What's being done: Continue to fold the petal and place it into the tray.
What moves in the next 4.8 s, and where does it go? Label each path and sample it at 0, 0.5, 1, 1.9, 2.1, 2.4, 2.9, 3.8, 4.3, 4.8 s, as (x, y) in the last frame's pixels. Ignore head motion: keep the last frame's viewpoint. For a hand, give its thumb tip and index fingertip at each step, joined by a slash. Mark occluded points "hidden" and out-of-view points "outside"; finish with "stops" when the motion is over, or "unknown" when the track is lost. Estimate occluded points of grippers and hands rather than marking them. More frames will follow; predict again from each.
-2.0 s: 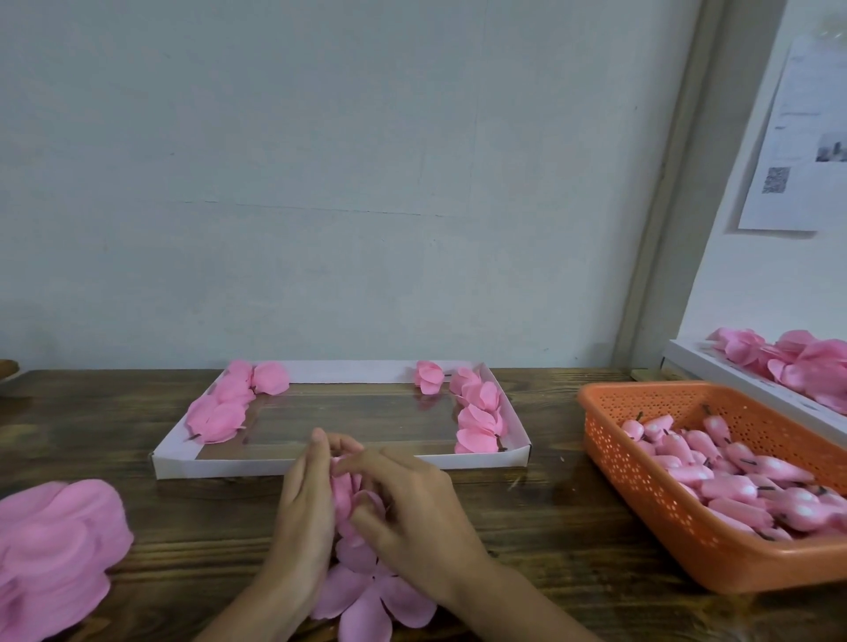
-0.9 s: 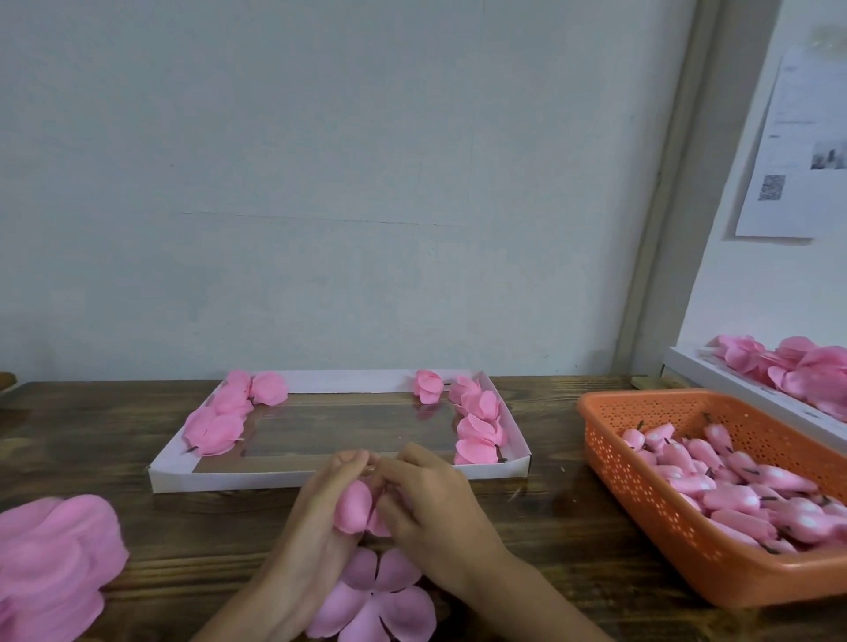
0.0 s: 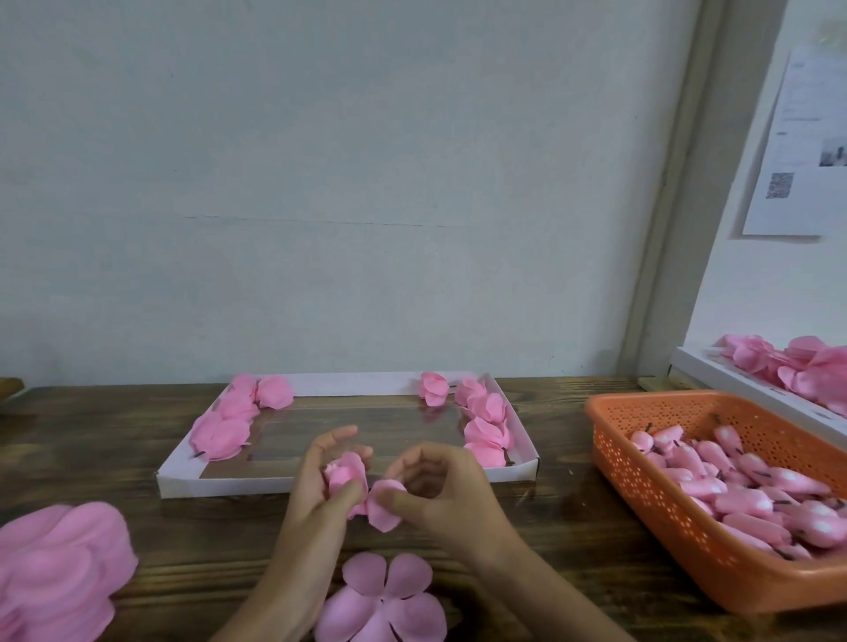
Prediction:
pink foam rose bud: (349, 482) (348, 478) (353, 479) (336, 484) (336, 484) (347, 488) (349, 486) (351, 495) (339, 487) (324, 489)
left hand: (367, 476)/(361, 435) (351, 475)/(359, 436) (349, 465)/(369, 440) (328, 475)/(339, 432) (331, 476)/(340, 421) (340, 467)/(350, 433) (350, 485)/(359, 439) (327, 478)/(351, 418) (377, 487)/(405, 468) (362, 459)/(354, 507)
right hand: (376, 492)/(382, 485) (369, 490)/(380, 476) (362, 491)/(378, 494) (390, 482)/(387, 467) (370, 477)/(392, 457) (368, 495)/(370, 494) (355, 493)/(370, 502) (344, 509)/(344, 481) (347, 505)/(343, 479) (331, 515)/(336, 506)

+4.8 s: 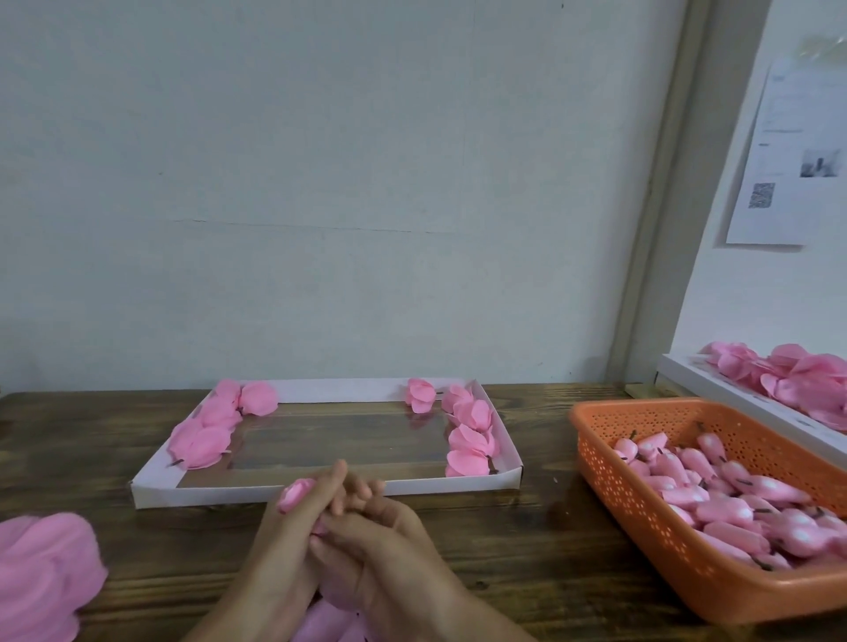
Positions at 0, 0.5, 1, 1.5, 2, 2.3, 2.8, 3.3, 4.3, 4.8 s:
pink foam rose bud: (299, 499) (301, 500) (297, 501) (295, 497) (298, 506) (296, 505) (295, 503) (290, 494) (311, 506) (325, 510)
pink five-petal foam cutout: (337, 616) (337, 616) (337, 616) (337, 616) (337, 616) (337, 616) (337, 616) (347, 606) (346, 537) (349, 527)
left hand: (340, 468)/(330, 517) (359, 466)/(330, 533) (344, 468)/(322, 525) (331, 496)/(341, 504) (330, 511)/(333, 526) (325, 507)/(330, 522) (329, 501)/(327, 517) (323, 480)/(294, 524) (294, 441)/(307, 507) (329, 452)/(337, 515)
right hand: (306, 526)/(312, 516) (307, 521)/(299, 530) (312, 508)/(301, 527) (345, 561)/(308, 477) (346, 555)/(297, 492) (344, 560)/(290, 499) (344, 556)/(296, 490) (332, 573)/(351, 562) (353, 510)/(370, 518) (349, 500)/(369, 504)

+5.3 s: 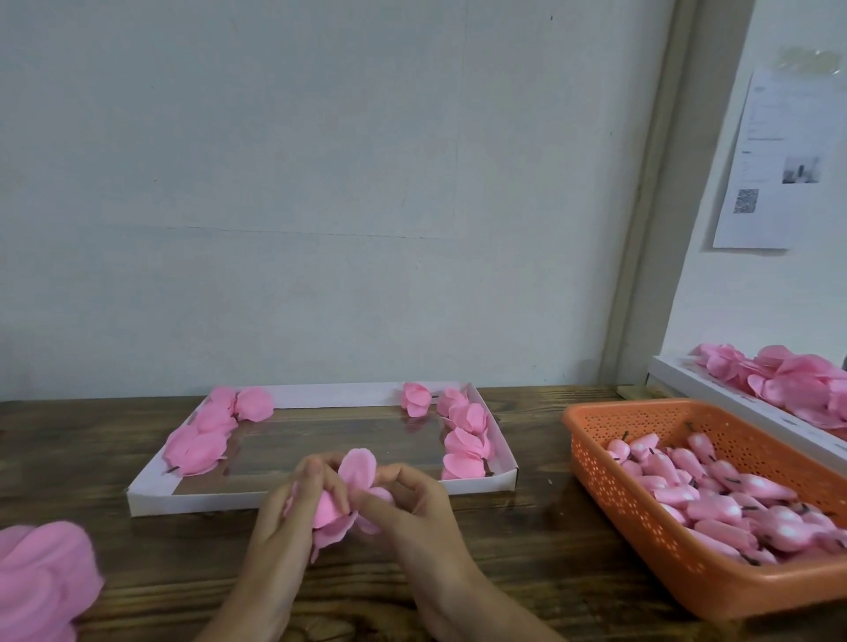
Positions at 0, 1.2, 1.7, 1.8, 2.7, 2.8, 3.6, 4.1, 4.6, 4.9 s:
pink foam rose bud: (320, 510) (319, 510) (324, 513) (325, 514) (314, 503) (315, 502) (331, 489) (330, 488) stops
pink five-petal foam cutout: (353, 503) (347, 518) (352, 518) (354, 515) (364, 500) (367, 497) (388, 473) stops
left hand: (316, 463)/(343, 517) (303, 463)/(335, 511) (319, 461)/(340, 505) (319, 470)/(344, 511) (359, 484)/(341, 495) (361, 494)/(334, 493) (368, 506)/(344, 471) (363, 505)/(341, 477) (359, 503)/(337, 475) (359, 499)/(339, 477)
right hand: (351, 499)/(357, 504) (348, 507)/(342, 528) (348, 494)/(343, 519) (347, 496)/(346, 519) (352, 489)/(354, 507) (354, 486)/(359, 507) (385, 464)/(376, 473) (382, 461)/(374, 477) (384, 459)/(376, 471) (380, 464)/(369, 471)

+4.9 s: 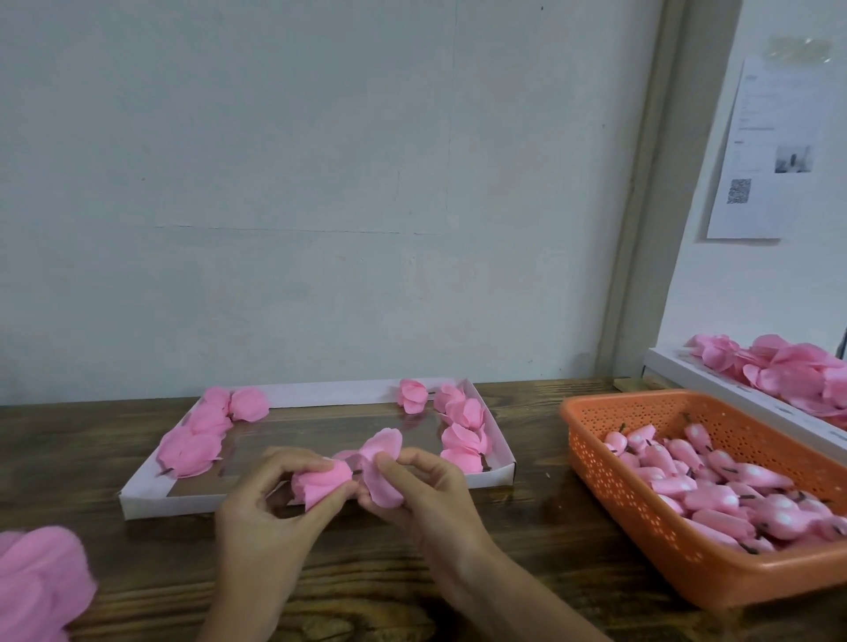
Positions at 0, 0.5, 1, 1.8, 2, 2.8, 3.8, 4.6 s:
pink foam rose bud: (320, 483) (309, 488) (307, 487) (308, 487) (313, 482) (321, 482) (322, 487) (349, 489)
pink five-petal foam cutout: (379, 469) (340, 460) (335, 468) (356, 492) (372, 482) (365, 483) (364, 494) (386, 503)
left hand: (355, 497)/(334, 475) (347, 478)/(315, 463) (337, 495)/(320, 474) (344, 491)/(323, 455) (339, 494)/(325, 459) (346, 500)/(337, 473) (351, 507)/(331, 465) (334, 522)/(338, 454)
right hand: (375, 461)/(364, 468) (357, 475)/(342, 471) (367, 464)/(357, 439) (365, 473)/(337, 487) (381, 462)/(362, 479) (376, 466)/(352, 488) (355, 486)/(338, 455) (361, 501)/(354, 461)

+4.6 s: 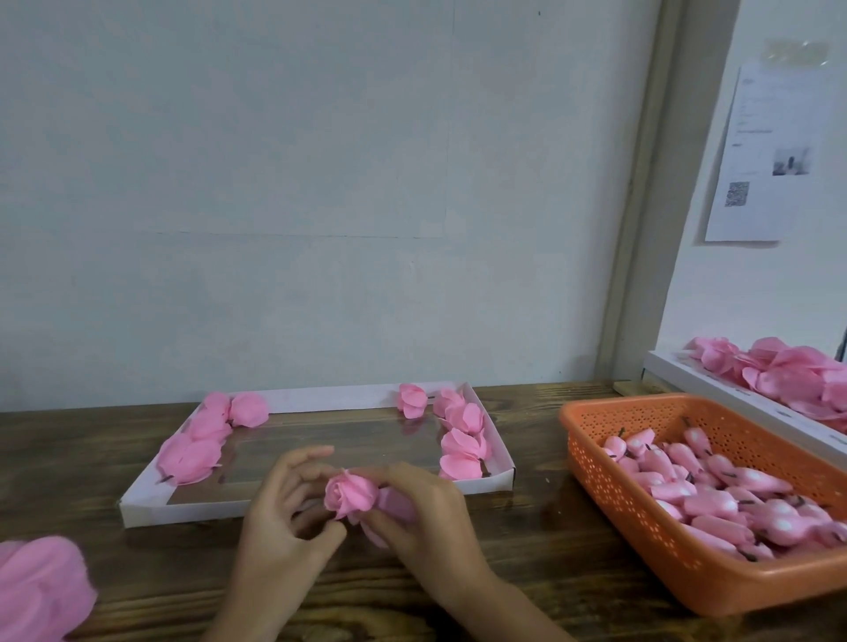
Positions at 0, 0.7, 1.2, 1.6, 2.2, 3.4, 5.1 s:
pink foam rose bud: (348, 495) (377, 459) (332, 504) (329, 512) (340, 496) (339, 502) (311, 527)
pink five-petal foam cutout: (385, 510) (356, 502) (338, 537) (343, 532) (341, 530) (341, 544) (330, 576)
left hand: (333, 528)/(338, 460) (332, 487)/(340, 464) (321, 481)/(314, 497) (327, 489)/(312, 492) (315, 488)/(329, 470) (322, 484)/(329, 477) (290, 468)/(330, 477)
right hand: (360, 507)/(353, 468) (368, 483)/(357, 456) (334, 520)/(321, 492) (335, 523)/(324, 497) (335, 523)/(351, 451) (335, 520)/(344, 488) (299, 563)/(310, 536)

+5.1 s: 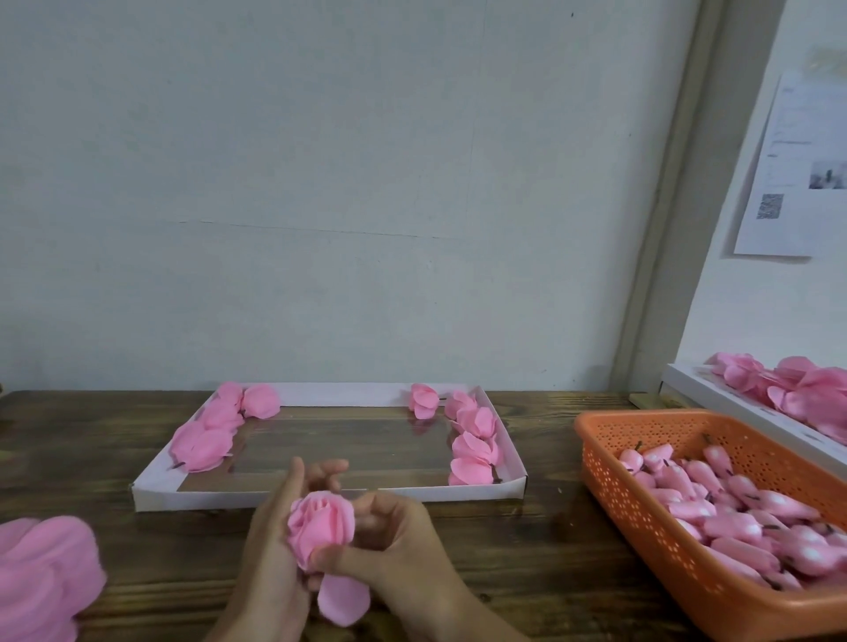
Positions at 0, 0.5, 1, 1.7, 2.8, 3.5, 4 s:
pink foam rose bud: (320, 524) (290, 535) (281, 529) (290, 524) (288, 534) (286, 527) (292, 521)
pink five-petal foam cutout: (337, 576) (315, 559) (290, 551) (295, 544) (292, 552) (287, 543) (291, 538)
left hand: (302, 463)/(341, 475) (263, 467)/(301, 509) (243, 467)/(298, 494) (274, 460)/(304, 511) (297, 455)/(299, 511) (293, 451)/(292, 525) (271, 441)/(328, 477)
right hand: (307, 560)/(319, 533) (301, 579)/(322, 521) (286, 580)/(317, 554) (305, 585)/(294, 537) (257, 607)/(273, 545) (286, 544)/(322, 522) (285, 551)/(302, 482)

